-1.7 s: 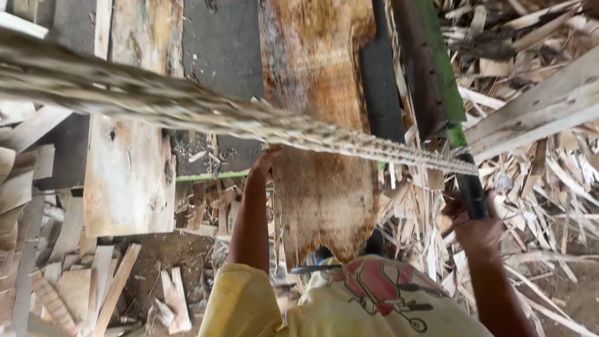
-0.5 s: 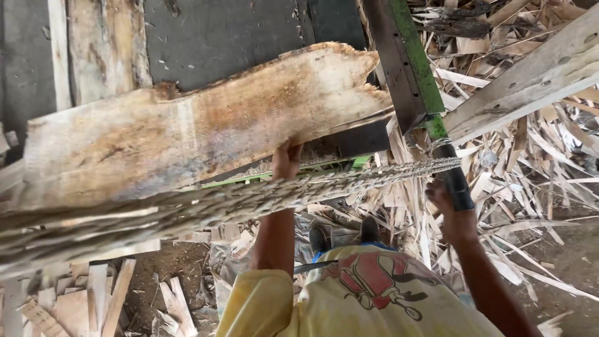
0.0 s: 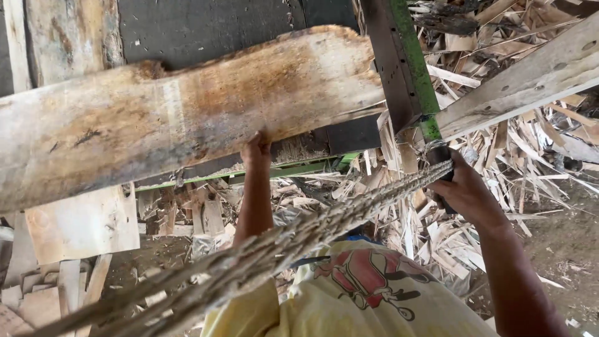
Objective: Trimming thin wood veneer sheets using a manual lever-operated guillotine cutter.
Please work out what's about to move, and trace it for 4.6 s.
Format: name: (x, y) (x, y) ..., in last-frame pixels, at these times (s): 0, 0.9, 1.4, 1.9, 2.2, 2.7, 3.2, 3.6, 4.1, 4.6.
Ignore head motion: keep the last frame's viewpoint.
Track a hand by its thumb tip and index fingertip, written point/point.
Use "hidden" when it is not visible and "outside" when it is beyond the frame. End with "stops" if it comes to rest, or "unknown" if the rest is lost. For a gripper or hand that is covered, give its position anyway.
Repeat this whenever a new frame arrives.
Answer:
brown-stained veneer sheet with notched edge: (183, 117) (192, 100) (199, 105) (211, 118) (233, 90) (192, 88) (194, 63) (197, 78) (192, 84) (185, 82)
green guillotine blade lever with black handle: (404, 70) (407, 78) (406, 71) (383, 52) (395, 65) (403, 62) (391, 43) (385, 35) (385, 34) (384, 49)
left hand: (257, 130)/(258, 129) (268, 119)/(267, 120) (281, 133)/(277, 133) (303, 150)/(301, 152) (282, 138)/(279, 137) (262, 108)/(262, 114) (243, 91)/(247, 95) (217, 84)/(223, 85) (223, 89)/(229, 90) (224, 97)/(221, 105)
right hand: (429, 180)/(429, 157) (425, 176)/(435, 157) (424, 181)/(442, 157) (418, 187)/(429, 173) (422, 184)/(429, 170) (431, 176)/(432, 156) (413, 160)/(422, 142) (412, 162)/(426, 144) (411, 167)/(419, 148) (408, 171)/(421, 148)

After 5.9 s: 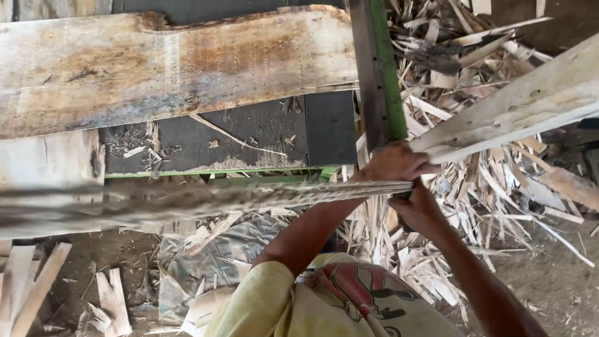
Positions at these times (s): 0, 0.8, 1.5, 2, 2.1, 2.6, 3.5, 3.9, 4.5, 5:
brown-stained veneer sheet with notched edge: (173, 73) (173, 73) (173, 73) (185, 84) (186, 84) (195, 112) (192, 122) (184, 120) (245, 70) (247, 58)
green guillotine blade lever with black handle: (379, 80) (344, 85) (335, 78) (362, 66) (365, 68) (345, 51) stops
left hand: (433, 171)/(424, 162) (393, 169)/(397, 159) (166, 159)/(170, 158) (164, 130)/(167, 129) (165, 131)/(166, 129) (153, 170)/(148, 166) (153, 173)/(150, 172) (120, 162)/(107, 156) unknown
right hand: (389, 199)/(400, 179) (356, 203)/(360, 197) (356, 201)/(366, 186) (392, 196)/(413, 205) (393, 195)/(416, 206) (342, 206)/(354, 194) (331, 176)/(328, 157) (307, 192)/(306, 184) (276, 171)/(292, 168) (283, 170)/(298, 164)

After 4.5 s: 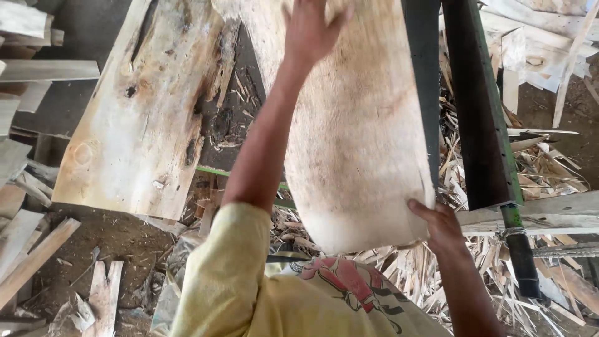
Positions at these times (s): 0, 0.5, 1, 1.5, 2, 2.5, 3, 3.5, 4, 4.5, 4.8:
brown-stained veneer sheet with notched edge: (346, 98) (342, 88) (343, 88) (376, 109) (402, 123) (397, 119) (398, 117) (396, 131) (396, 129) (397, 138) (400, 114)
right hand: (409, 203)/(411, 205) (370, 202)/(376, 202) (380, 200)/(383, 192) (412, 218)/(416, 205) (435, 245)/(433, 234) (515, 243)/(495, 230) (490, 248)/(477, 243) (444, 223)/(439, 224) (438, 219)/(435, 221) (421, 272)/(421, 270) (434, 268)/(433, 261)

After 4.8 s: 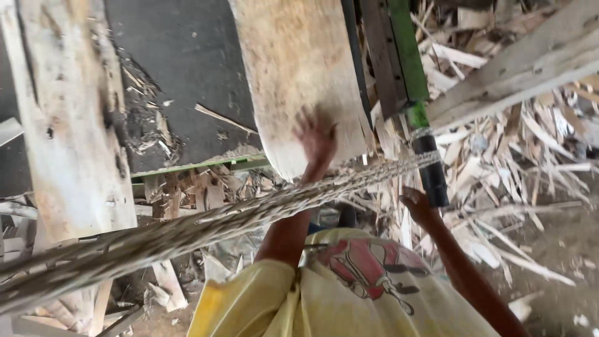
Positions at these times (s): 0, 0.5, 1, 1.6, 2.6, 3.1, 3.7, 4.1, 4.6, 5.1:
brown-stained veneer sheet with notched edge: (298, 61) (287, 39) (249, 52) (238, 72) (235, 84) (275, 65) (277, 59) (277, 63) (294, 54) (279, 64)
green guillotine blade lever with black handle: (398, 58) (398, 58) (398, 58) (398, 58) (398, 58) (398, 58) (386, 49) (397, 35) stops
left hand: (339, 125)/(315, 102) (277, 157)/(265, 151) (225, 183)/(227, 179) (212, 184)/(215, 181) (265, 166)/(288, 159) (265, 179)/(270, 167) (253, 189)/(250, 177) (257, 192)/(245, 181) (266, 190)/(266, 182) (273, 182)/(269, 173)
right hand: (400, 197)/(403, 188) (366, 168)/(368, 165) (311, 198)/(313, 190) (290, 205)/(295, 198) (239, 212)/(251, 198) (290, 196)/(309, 175) (425, 189)/(425, 168) (429, 176)/(416, 166) (372, 189)/(368, 182) (359, 196)/(357, 187)

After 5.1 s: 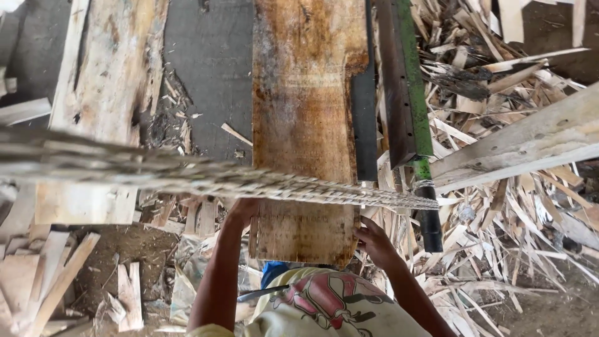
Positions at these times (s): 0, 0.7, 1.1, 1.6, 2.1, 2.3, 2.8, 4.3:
brown-stained veneer sheet with notched edge: (304, 94) (236, 86) (76, 139) outside outside outside stops
pale knotty veneer sheet with long split: (103, 94) (103, 94) (103, 94) (103, 94) (103, 94) (103, 94) (109, 140) (159, 153)
left hand: (274, 199)/(272, 190) (204, 210)/(202, 201) (85, 307)/(83, 296) outside outside outside (75, 273)/(49, 263) (96, 279)/(110, 266)
right hand: (354, 228)/(354, 220) (299, 224)/(297, 223) (227, 235)/(224, 224) (66, 276)/(65, 268) outside outside (133, 253)/(133, 242) (189, 267)/(217, 248)

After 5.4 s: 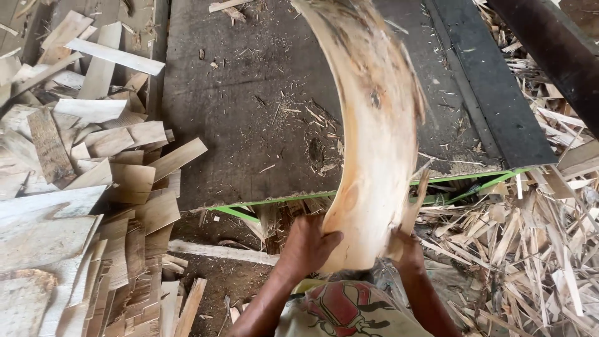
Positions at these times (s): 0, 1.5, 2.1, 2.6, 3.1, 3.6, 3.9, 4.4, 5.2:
pale knotty veneer sheet with long split: (379, 103) (448, 118) (492, 106) (505, 83) (499, 65) (482, 55) (475, 54) (472, 46) (467, 51)
green guillotine blade lever with black handle: (557, 47) (557, 47) (557, 47) (557, 47) (562, 41) (580, 37) (545, 60) (553, 53) (562, 51)
left hand: (337, 232)/(328, 224) (381, 216)/(382, 213) (427, 223)/(422, 216) (442, 216)/(438, 216) (440, 216)/(437, 216) (431, 176)/(421, 178) (430, 162)/(419, 162) (429, 140)/(421, 140) (421, 158)/(413, 159)
right hand: (393, 232)/(391, 225) (499, 227)/(515, 217) (537, 216)/(547, 205) (554, 212)/(556, 204) outside outside (598, 172)/outside outside outside

